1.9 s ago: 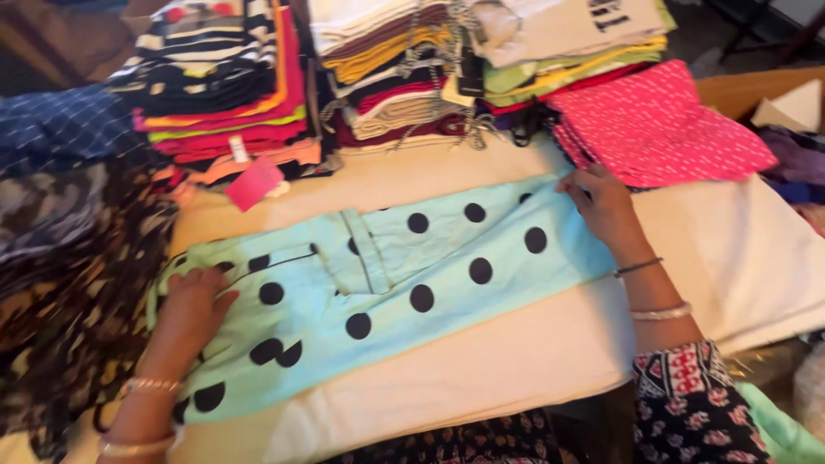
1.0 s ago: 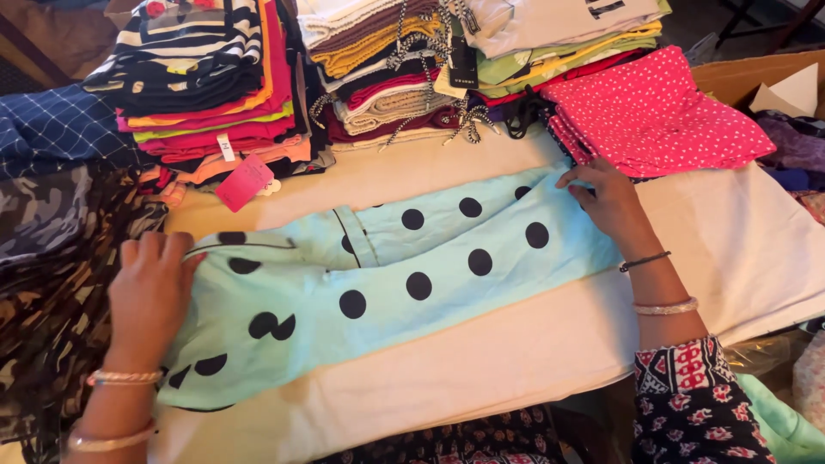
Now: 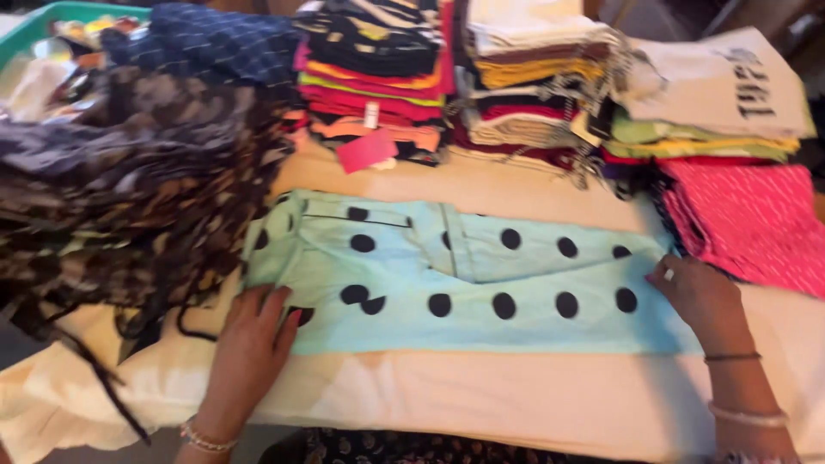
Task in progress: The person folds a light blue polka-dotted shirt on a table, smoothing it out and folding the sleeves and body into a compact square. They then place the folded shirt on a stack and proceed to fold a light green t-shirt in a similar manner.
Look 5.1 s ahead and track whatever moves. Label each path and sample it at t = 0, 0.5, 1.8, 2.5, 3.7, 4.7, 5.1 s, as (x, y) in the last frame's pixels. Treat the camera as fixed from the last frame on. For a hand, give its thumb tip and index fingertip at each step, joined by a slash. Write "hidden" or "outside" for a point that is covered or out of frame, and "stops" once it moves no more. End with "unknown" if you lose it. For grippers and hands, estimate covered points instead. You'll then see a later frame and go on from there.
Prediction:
left hand: (297, 319)/(287, 289) (305, 335)/(288, 297) (311, 344)/(288, 277) (280, 317)/(278, 290) (293, 333)/(298, 313) (358, 340)/(359, 280) (383, 263)/(389, 245)
right hand: (648, 275)/(664, 273) (409, 231)/(405, 213) (344, 232)/(340, 210) (440, 248)/(422, 245) (431, 275)/(424, 234) (408, 311)/(407, 248) (416, 289)/(412, 242)

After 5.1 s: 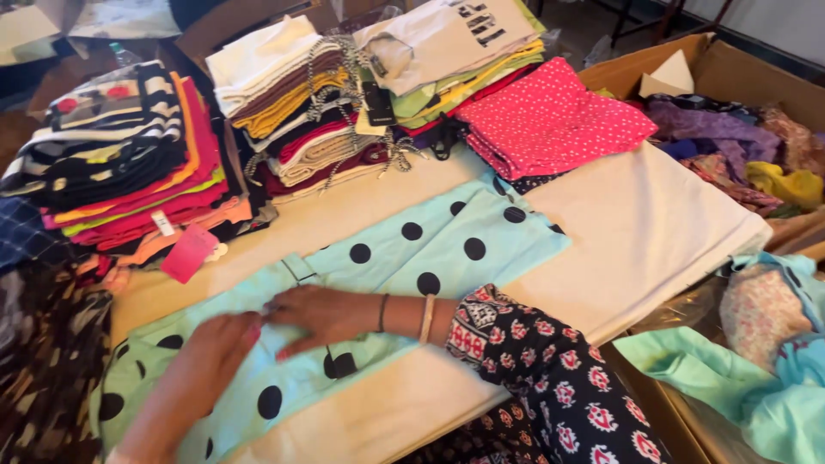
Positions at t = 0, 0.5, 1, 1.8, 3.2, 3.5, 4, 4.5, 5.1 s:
left hand: (250, 344)/(253, 321) (290, 263)/(285, 252) (307, 289)/(301, 276) (292, 292)/(295, 278) (283, 286)/(288, 273) (300, 282)/(284, 265) (319, 310)/(312, 278) (302, 313)/(305, 280) (308, 310)/(300, 280)
right hand: (286, 352)/(263, 311) (304, 279)/(304, 261) (318, 262)/(309, 249) (325, 300)/(301, 283) (336, 318)/(322, 310) (339, 298)/(339, 284) (348, 314)/(351, 295) (361, 333)/(358, 316) (347, 324)/(333, 309)

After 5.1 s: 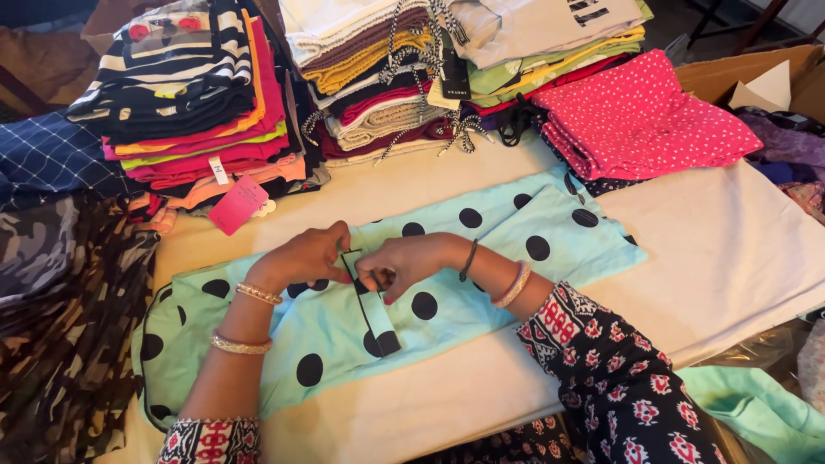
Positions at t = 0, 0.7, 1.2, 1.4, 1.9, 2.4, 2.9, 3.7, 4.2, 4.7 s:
light blue polka-dotted shirt: (384, 291) (381, 294) (376, 293) (377, 295) (378, 297) (369, 297) (356, 313) (270, 334) (282, 318) (274, 321)
left hand: (347, 283)/(343, 251) (318, 255)/(311, 245) (388, 311)/(369, 260) (388, 312)/(367, 263) (390, 316)/(366, 269) (388, 313)/(364, 267) (386, 311)/(362, 267) (420, 391)/(405, 375) (423, 386)/(414, 375) (276, 354)/(260, 300)
right hand: (389, 306)/(376, 288) (386, 303)/(385, 277) (396, 271)/(400, 255) (450, 226)/(460, 204) (573, 239)/(608, 201) (564, 238)/(581, 199) (507, 204)/(510, 150) (196, 308)/(148, 278) (269, 227)/(267, 220) (353, 269)/(360, 214)

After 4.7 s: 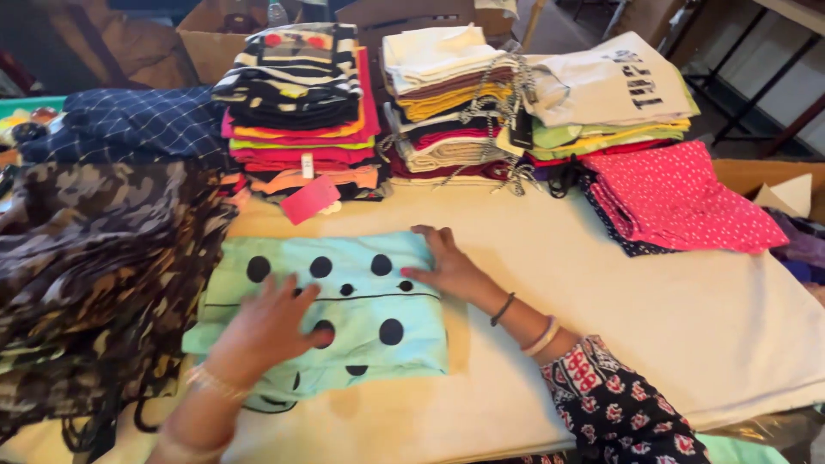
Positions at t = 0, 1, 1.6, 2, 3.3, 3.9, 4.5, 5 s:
light blue polka-dotted shirt: (329, 309) (373, 314) (368, 313) (373, 314) (400, 292) (406, 303) (571, 164) (580, 81)
left hand: (328, 339)/(320, 288) (342, 296)/(332, 287) (329, 317)/(315, 269) (310, 346)/(304, 297) (283, 300)/(333, 292) (357, 357)/(328, 300) (501, 191)/(480, 126) (528, 92)/(512, 36)
right hand: (404, 274)/(416, 226) (421, 248)/(418, 229) (430, 256)/(429, 222) (483, 308)/(448, 285) (445, 201)/(447, 184) (468, 261)/(452, 230) (645, 135)/(635, 98) (640, 77)/(651, 50)

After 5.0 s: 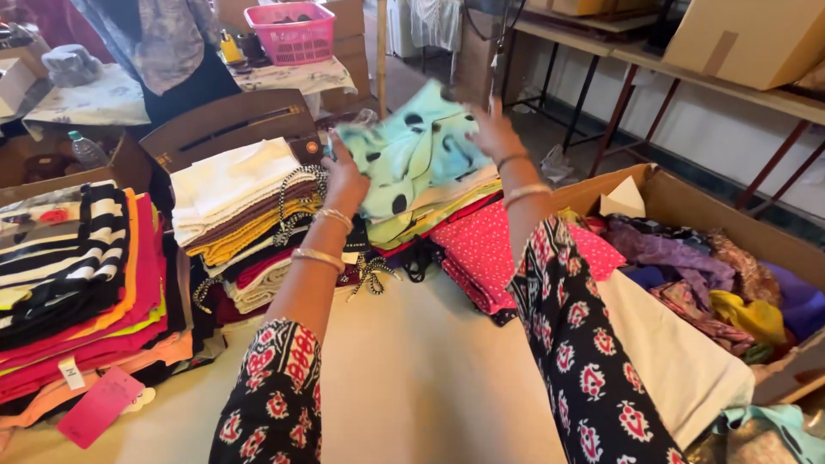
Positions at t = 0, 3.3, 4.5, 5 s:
right hand: (470, 131)/(469, 106) (404, 342)/(400, 331) (531, 441)/(529, 409) outside

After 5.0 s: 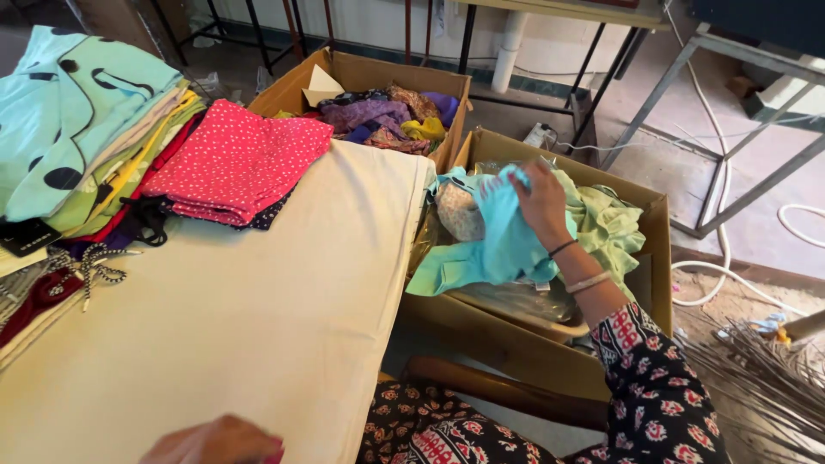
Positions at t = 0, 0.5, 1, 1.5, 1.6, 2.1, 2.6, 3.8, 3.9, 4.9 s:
light green printed t-shirt: (500, 238) (266, 282) (255, 346) (120, 374) (108, 384) outside (69, 319) (174, 240) (177, 240) outside
left hand: (277, 463)/(276, 449) (99, 363)/(82, 344) (261, 385)/(243, 362) outside outside outside (17, 414)/outside (175, 358)/(167, 351) (179, 354)/(170, 345) outside
right hand: (510, 177)/(520, 175) (201, 191)/(200, 181) (176, 309)/(176, 299) (102, 362)/(39, 339) (123, 366)/(70, 360) outside outside (123, 60)/(108, 50) (125, 54)/(113, 44) (82, 169)/(51, 165)

